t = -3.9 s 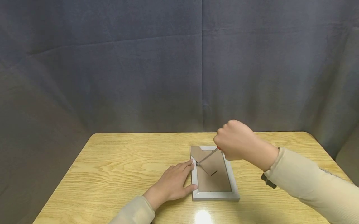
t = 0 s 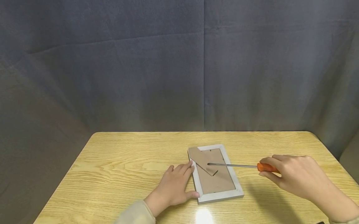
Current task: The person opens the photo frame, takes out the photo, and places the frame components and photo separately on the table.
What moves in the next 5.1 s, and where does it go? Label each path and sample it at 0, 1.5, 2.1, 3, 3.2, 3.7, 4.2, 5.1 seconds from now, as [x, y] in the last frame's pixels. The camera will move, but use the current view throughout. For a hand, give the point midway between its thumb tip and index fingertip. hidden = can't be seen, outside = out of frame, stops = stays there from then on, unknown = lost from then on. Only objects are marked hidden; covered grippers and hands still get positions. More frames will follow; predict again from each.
left hand: [197, 175] [197, 178] [191, 163] [192, 159] [193, 160] [190, 164] [189, 171] [192, 180]

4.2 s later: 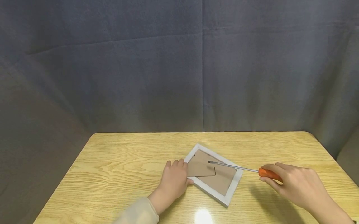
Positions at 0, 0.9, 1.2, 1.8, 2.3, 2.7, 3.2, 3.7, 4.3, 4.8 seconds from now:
screwdriver with orange handle: [248, 169] [248, 169] [247, 170] [248, 170] [247, 170] [242, 170] [232, 167] [225, 164] [222, 163] [221, 160]
left hand: [188, 171] [191, 180] [192, 179] [193, 178] [190, 171] [189, 165] stops
right hand: [259, 172] [259, 171] [258, 172] [258, 173] [257, 173] [252, 171] [243, 168] [234, 165] [231, 164] [229, 159]

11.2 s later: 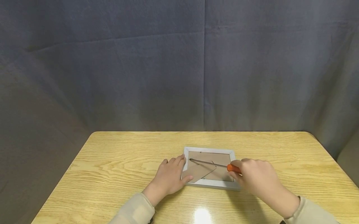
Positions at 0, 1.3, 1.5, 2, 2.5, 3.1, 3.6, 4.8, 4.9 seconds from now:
screwdriver with orange handle: [220, 166] [228, 164] [228, 164] [228, 164] [229, 164] [229, 165] stops
left hand: [189, 164] [186, 165] [186, 166] [184, 164] [182, 156] [183, 156] [184, 159] [186, 167] [187, 168]
right hand: [230, 169] [237, 168] [237, 169] [237, 168] [238, 169] [238, 169] [238, 171] stops

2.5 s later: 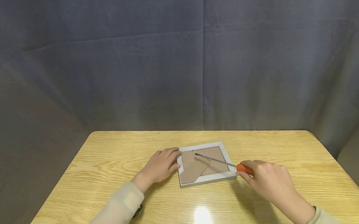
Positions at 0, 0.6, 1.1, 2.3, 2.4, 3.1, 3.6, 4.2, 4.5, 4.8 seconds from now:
left hand: [182, 155] [183, 155] [183, 159] [186, 167] [186, 168] [189, 173] [188, 168] stops

